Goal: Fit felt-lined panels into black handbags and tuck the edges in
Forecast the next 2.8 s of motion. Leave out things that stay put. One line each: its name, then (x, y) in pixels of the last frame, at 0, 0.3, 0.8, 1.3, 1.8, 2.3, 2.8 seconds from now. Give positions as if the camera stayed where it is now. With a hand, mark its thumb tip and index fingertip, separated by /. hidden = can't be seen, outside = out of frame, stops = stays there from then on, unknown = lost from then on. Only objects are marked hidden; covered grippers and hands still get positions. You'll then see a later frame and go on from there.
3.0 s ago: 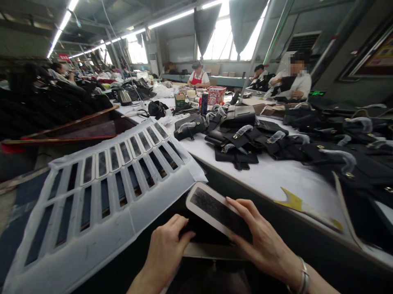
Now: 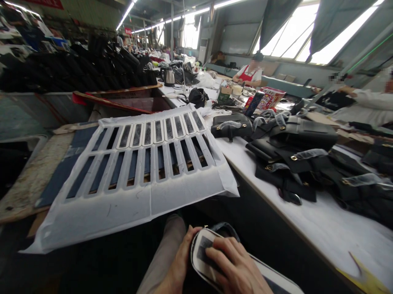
black handbag: (224, 265) (224, 266) (226, 269) (232, 284) (233, 287) (235, 290) (237, 290)
white panel with dark felt strip: (239, 274) (239, 273) (243, 272) (250, 280) (252, 282) (253, 284) (256, 285)
left hand: (193, 227)/(205, 230) (193, 227)/(206, 232) (194, 226)/(208, 231) (193, 227)/(206, 228) (190, 235)/(202, 231) (195, 236)/(202, 235) (203, 237)/(205, 231)
right hand: (229, 273)/(207, 256) (224, 272)/(202, 258) (207, 266)/(195, 254) (214, 269)/(202, 250) (208, 263)/(201, 258) (206, 261)/(204, 261) (205, 264)/(202, 258)

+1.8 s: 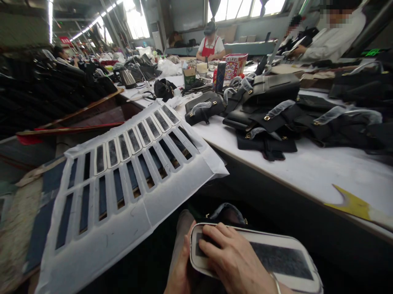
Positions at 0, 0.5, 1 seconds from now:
left hand: (186, 235)/(199, 225) (190, 235)/(201, 228) (196, 234)/(201, 224)

